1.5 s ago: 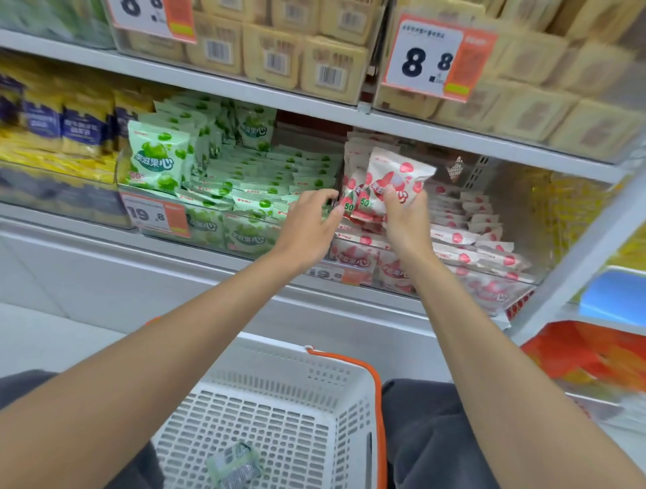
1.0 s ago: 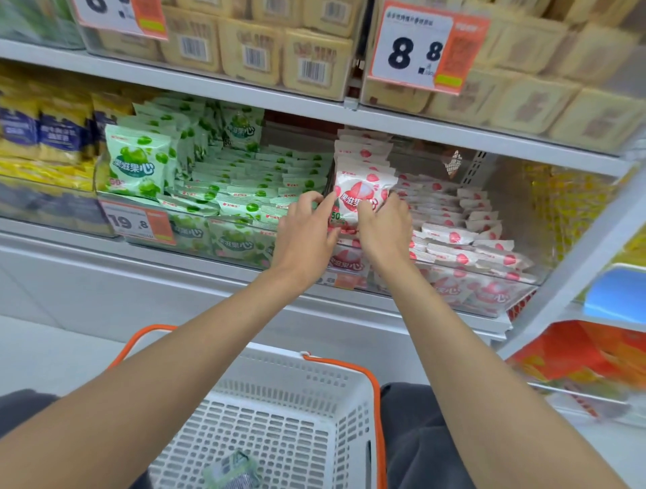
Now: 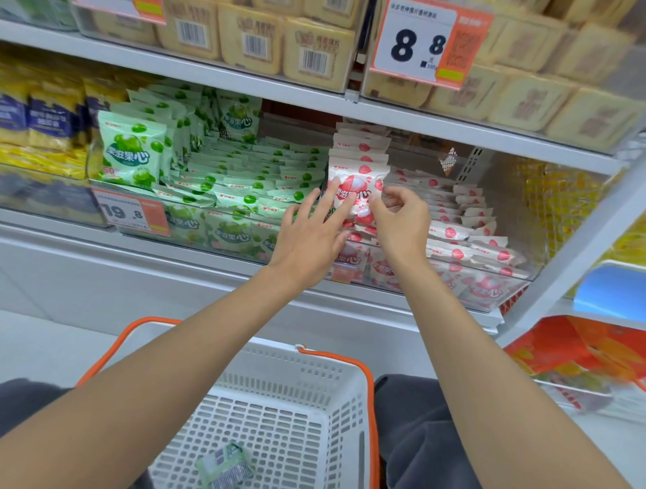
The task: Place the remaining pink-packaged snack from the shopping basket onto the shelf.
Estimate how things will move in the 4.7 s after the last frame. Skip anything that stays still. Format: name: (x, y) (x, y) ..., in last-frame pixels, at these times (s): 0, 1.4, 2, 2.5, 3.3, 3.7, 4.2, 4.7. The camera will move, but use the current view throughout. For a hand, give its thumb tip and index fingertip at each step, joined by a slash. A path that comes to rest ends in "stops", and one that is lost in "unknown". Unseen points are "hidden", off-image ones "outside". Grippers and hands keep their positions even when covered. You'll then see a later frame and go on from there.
pink and white snack packet: hidden (167, 484) (294, 273) (356, 204) (357, 197) (357, 195) stops
left hand: (348, 230)/(353, 188) (172, 468)/(159, 484) (279, 243)/(287, 279) (329, 199)/(326, 200) (334, 225)/(329, 195) (335, 227)/(330, 202) (338, 221)/(333, 202) (280, 302)/(278, 301)
right hand: (374, 193)/(378, 190) (271, 438)/(273, 446) (296, 271)/(284, 268) (361, 211)/(364, 205) (371, 229)/(368, 209) (369, 235)/(367, 235) (375, 234)/(378, 233) (307, 317)/(305, 316)

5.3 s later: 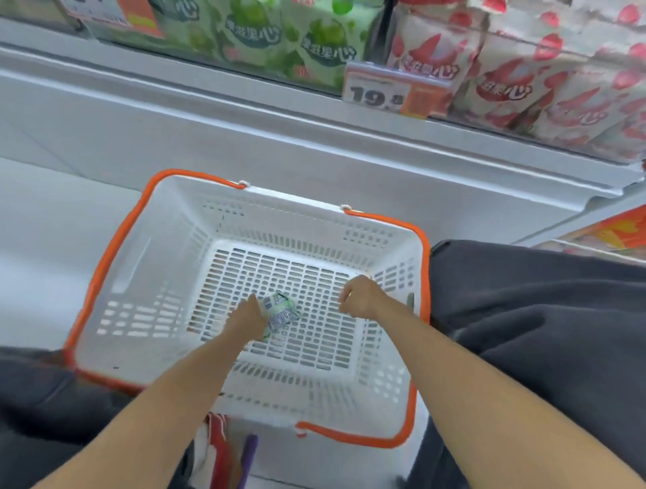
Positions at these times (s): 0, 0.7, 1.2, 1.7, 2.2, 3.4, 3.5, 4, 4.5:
green snack packet: (279, 313) (315, 257) (343, 135) (304, 97) (268, 158) outside outside outside outside
left hand: (256, 319)/(251, 315) (304, 250)/(301, 254) (335, 60)/(317, 134) (279, 51)/(287, 96) (270, 31)/(219, 111) outside outside outside outside
right hand: (344, 307)/(351, 307) (320, 279)/(313, 248) (335, 71)/(338, 131) (319, 72)/(313, 113) (281, 146)/(284, 154) outside outside outside outside

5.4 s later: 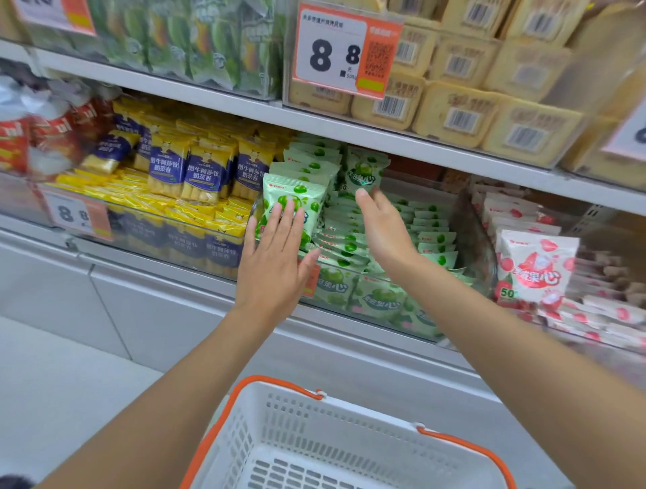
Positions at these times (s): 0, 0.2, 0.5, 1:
left hand: (317, 247)/(298, 210) (321, 250)/(302, 210) (377, 284)/(360, 242) (407, 297)/(387, 255)
right hand: (363, 187)/(373, 184) (371, 205)/(382, 187) (471, 289)/(484, 254) (498, 297)/(519, 252)

